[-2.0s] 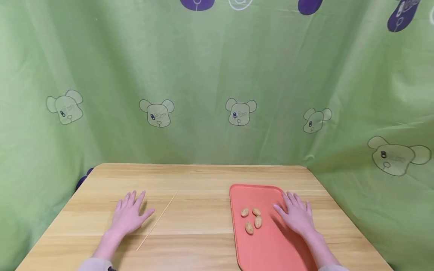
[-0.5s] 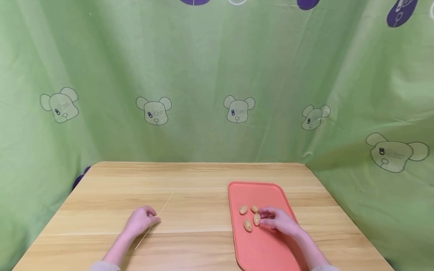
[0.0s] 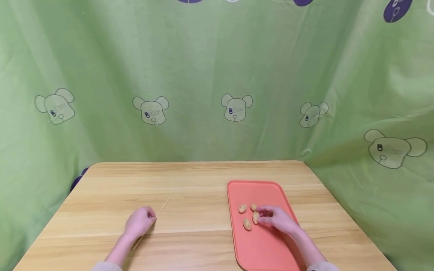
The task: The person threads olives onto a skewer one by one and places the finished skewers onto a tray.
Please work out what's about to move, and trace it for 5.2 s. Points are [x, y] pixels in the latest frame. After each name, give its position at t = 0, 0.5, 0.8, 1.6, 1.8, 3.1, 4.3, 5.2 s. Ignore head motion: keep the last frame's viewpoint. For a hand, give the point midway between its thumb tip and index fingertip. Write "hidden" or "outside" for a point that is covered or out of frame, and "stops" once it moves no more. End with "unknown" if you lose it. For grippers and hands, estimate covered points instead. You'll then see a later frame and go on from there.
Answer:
thin wooden skewer: [155, 218] [159, 214] [161, 213] [169, 209] [172, 210] [205, 214] [208, 215] [213, 215]
yellow-brown olive: [256, 218] [256, 218] [257, 219] [262, 214] [261, 209] [238, 207] [236, 209] [240, 211]
left hand: [167, 217] [164, 217] [166, 216] [173, 211] [176, 212] [192, 217] [197, 218] [202, 217]
right hand: [266, 213] [266, 214] [267, 215] [271, 211] [270, 207] [248, 205] [245, 208] [249, 209]

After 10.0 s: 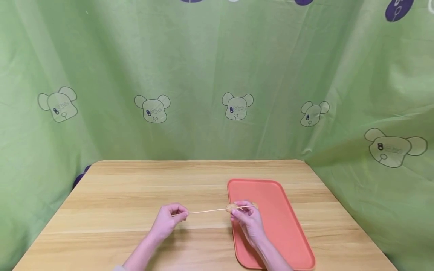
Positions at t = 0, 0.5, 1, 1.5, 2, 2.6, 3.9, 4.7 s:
thin wooden skewer: [212, 211] [214, 211] [216, 210] [218, 210] [222, 211] [222, 211] [225, 211] [218, 204]
yellow-brown olive: [232, 208] [229, 208] [228, 209] [225, 210] [223, 211] [218, 212] [216, 212] [210, 206]
left hand: [199, 212] [201, 213] [202, 212] [205, 213] [208, 213] [209, 214] [213, 213] [205, 208]
right hand: [244, 206] [241, 207] [239, 206] [238, 207] [235, 209] [230, 210] [228, 210] [252, 199]

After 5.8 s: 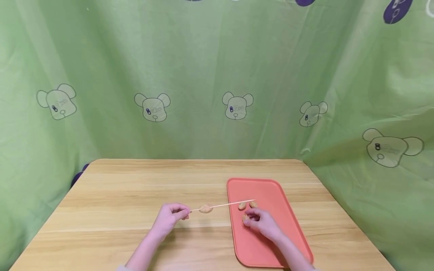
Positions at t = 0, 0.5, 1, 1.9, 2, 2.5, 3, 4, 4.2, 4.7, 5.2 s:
thin wooden skewer: [214, 206] [216, 210] [215, 209] [210, 209] [209, 209] [209, 213] [209, 215] [207, 216] [208, 216] [210, 215] hidden
yellow-brown olive: [205, 209] [208, 211] [207, 211] [201, 212] [201, 212] [200, 216] [199, 217] [199, 217] [199, 217] [201, 217] hidden
yellow-brown olive: [246, 220] [248, 219] [248, 216] [251, 210] [252, 210] [252, 208] [252, 210] [247, 212] stops
left hand: [202, 211] [203, 213] [203, 212] [198, 213] [197, 213] [195, 216] stops
right hand: [255, 216] [256, 216] [256, 212] [261, 209] [262, 209] [262, 209] [261, 208] [256, 211] stops

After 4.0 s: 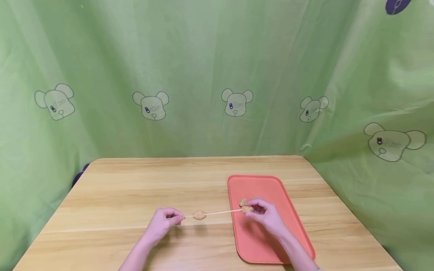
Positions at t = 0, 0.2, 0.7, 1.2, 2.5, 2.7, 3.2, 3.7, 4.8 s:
thin wooden skewer: [208, 214] [208, 214] [211, 213] hidden [212, 210] [213, 210] [215, 210] stops
yellow-brown olive: [199, 215] [200, 215] [202, 215] hidden [204, 211] [205, 211] [207, 211] stops
yellow-brown olive: [248, 209] [247, 208] [246, 209] [245, 209] [245, 203] [243, 205] [241, 206] [237, 206] [229, 209]
right hand: [256, 208] [256, 208] [255, 209] [254, 209] [256, 203] [255, 204] [252, 205] [248, 205] [241, 207]

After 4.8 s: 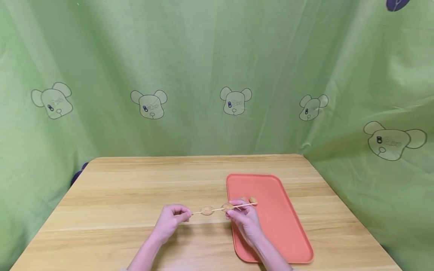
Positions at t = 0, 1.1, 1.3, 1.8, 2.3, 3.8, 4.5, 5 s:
thin wooden skewer: [216, 210] [216, 210] [216, 211] [216, 211] [217, 211] [210, 204] [207, 205] [206, 205]
yellow-brown olive: [207, 211] [208, 212] [207, 212] [207, 213] [209, 212] [202, 207] [199, 207] [199, 208]
yellow-brown olive: [227, 208] [222, 208] [222, 208] [221, 209] [222, 209] [216, 203] [213, 203] [212, 204]
right hand: [239, 206] [235, 207] [235, 208] [233, 208] [235, 208] [260, 194] stops

